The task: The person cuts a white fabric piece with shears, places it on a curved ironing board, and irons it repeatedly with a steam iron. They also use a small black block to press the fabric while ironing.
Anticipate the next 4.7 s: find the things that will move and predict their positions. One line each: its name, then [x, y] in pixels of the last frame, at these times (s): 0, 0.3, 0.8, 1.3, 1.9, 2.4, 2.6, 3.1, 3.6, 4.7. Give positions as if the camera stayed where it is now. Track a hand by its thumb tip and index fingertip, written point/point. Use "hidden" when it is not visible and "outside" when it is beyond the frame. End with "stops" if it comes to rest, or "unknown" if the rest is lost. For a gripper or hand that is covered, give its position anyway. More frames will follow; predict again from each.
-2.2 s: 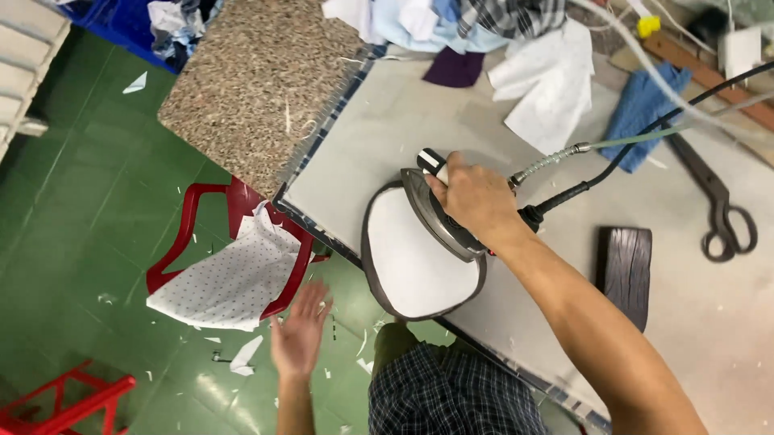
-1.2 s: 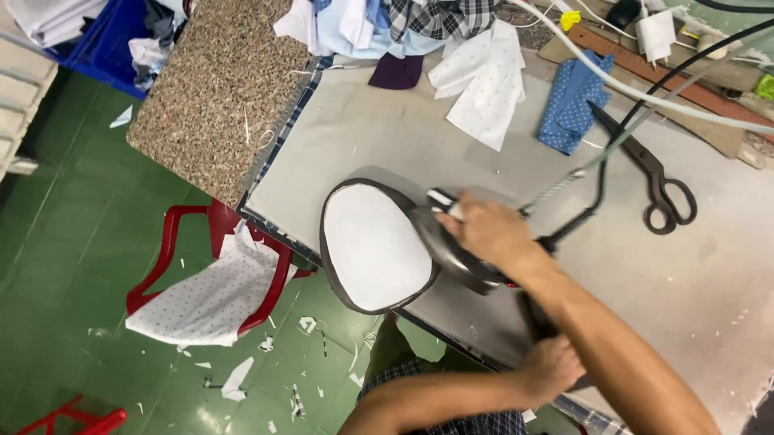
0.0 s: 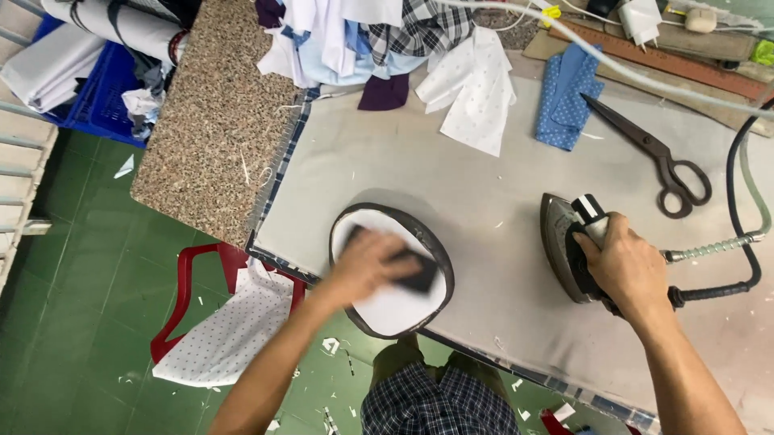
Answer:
steam iron: [593, 254] [590, 253] [602, 260] [602, 260] [602, 260] [595, 258] [594, 257] [484, 228] [442, 200] [505, 237]
black pressing block: [393, 259] [379, 258] [311, 195] stops
oval ironing pad with white fabric: [391, 271] [391, 271] [391, 271] [415, 256] [417, 257] [422, 261] stops
left hand: [392, 278]/[416, 259] [382, 268]/[398, 244] [308, 233]/[307, 228] [368, 286]/[364, 278] [348, 254]/[337, 238] [362, 294]/[338, 272] [381, 300]/[338, 264] [408, 313]/[349, 259] stops
right hand: [578, 237]/[612, 238] [578, 235]/[611, 238] [524, 267]/[533, 250] [499, 218]/[487, 225] [557, 379]/[556, 372] [596, 257]/[615, 232] [584, 240]/[598, 241] [450, 218]/[478, 202] [400, 192]/[427, 173] [491, 195]/[517, 195]

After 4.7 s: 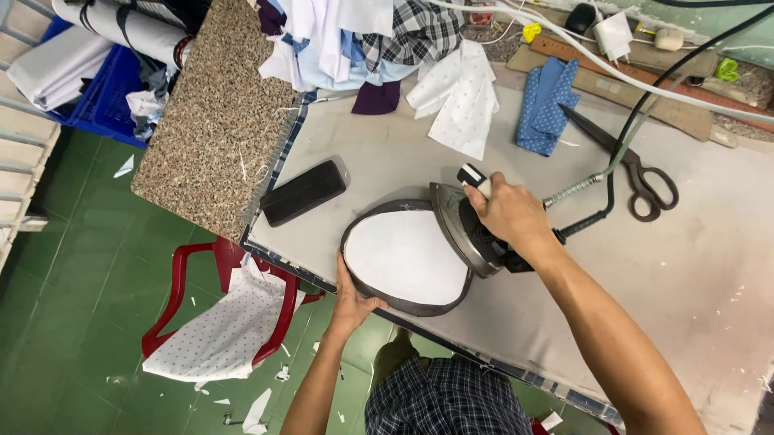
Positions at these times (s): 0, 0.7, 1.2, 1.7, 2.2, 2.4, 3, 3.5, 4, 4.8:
steam iron: [481, 230] [577, 264] [579, 265] [491, 257] [466, 220] [467, 220] [470, 223] stops
oval ironing pad with white fabric: [406, 257] [412, 262] [418, 266] stops
left hand: [393, 309]/[340, 253] [355, 277]/[339, 256] [370, 335]/[332, 314] [387, 318]/[344, 280] stops
right hand: [467, 189]/[493, 191] [570, 270]/[604, 244] [576, 251]/[593, 236] [473, 230]/[492, 232] [447, 185]/[475, 191] stops

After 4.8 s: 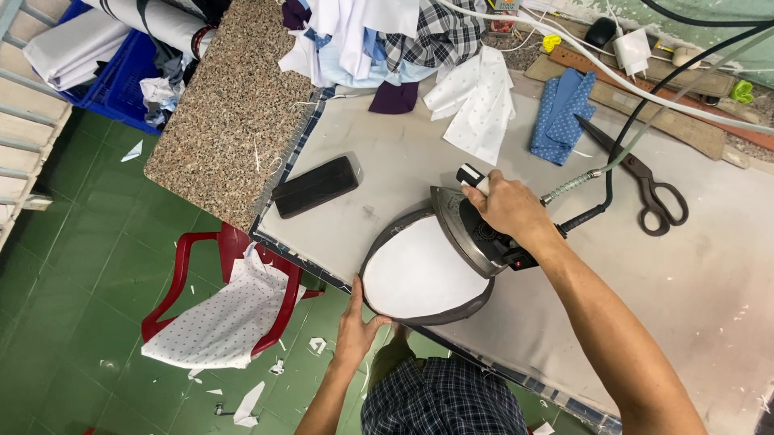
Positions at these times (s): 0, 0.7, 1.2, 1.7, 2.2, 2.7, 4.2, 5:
steam iron: [483, 227] [512, 290] [492, 326] [445, 346] [579, 350] [686, 312] [677, 318] [677, 318]
black pressing block: [316, 185] [316, 185] [316, 185] [316, 185] [322, 186] [460, 246] [448, 233] [457, 292]
blue dotted fabric piece: [562, 115] [562, 115] [562, 115] [562, 115] [562, 115] [562, 115] [584, 235] [545, 210]
left hand: [391, 318]/[354, 278] [370, 329]/[355, 278] [367, 337]/[354, 280] [346, 299]/[345, 256] [326, 216]/[321, 183] [458, 278]/[466, 248] [449, 264]/[455, 235] [457, 301]/[458, 291]
right hand: [464, 187]/[492, 195] [528, 243]/[541, 270] [519, 294]/[520, 320] [431, 336]/[455, 343] [578, 327]/[607, 347] [665, 355]/[727, 329] [610, 227]/[621, 242] [508, 207]/[524, 188]

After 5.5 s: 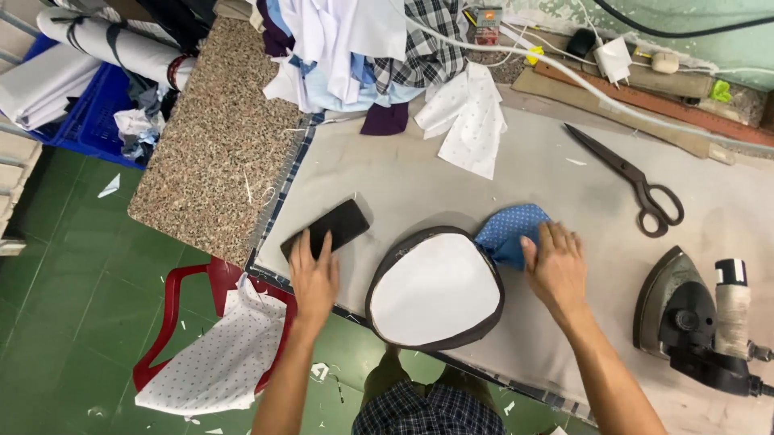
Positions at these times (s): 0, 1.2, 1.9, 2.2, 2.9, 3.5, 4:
oval ironing pad with white fabric: [434, 289] [421, 263] [421, 265] [417, 287] [434, 262] [440, 265] [440, 265]
blue dotted fabric piece: [514, 234] [465, 352] [465, 352] [465, 352] [465, 352] [467, 347] [258, 378]
left hand: [337, 260]/[331, 236] [414, 317]/[388, 285] [372, 303]/[362, 295] [330, 273]/[332, 251] [422, 261]/[411, 229] [375, 324]/[368, 308] [264, 370]/[264, 365]
right hand: [518, 243]/[535, 228] [431, 231]/[430, 199] [452, 194]/[458, 211] [494, 256]/[481, 251] [467, 263]/[472, 238] [500, 337]/[514, 312] [276, 365]/[277, 331]

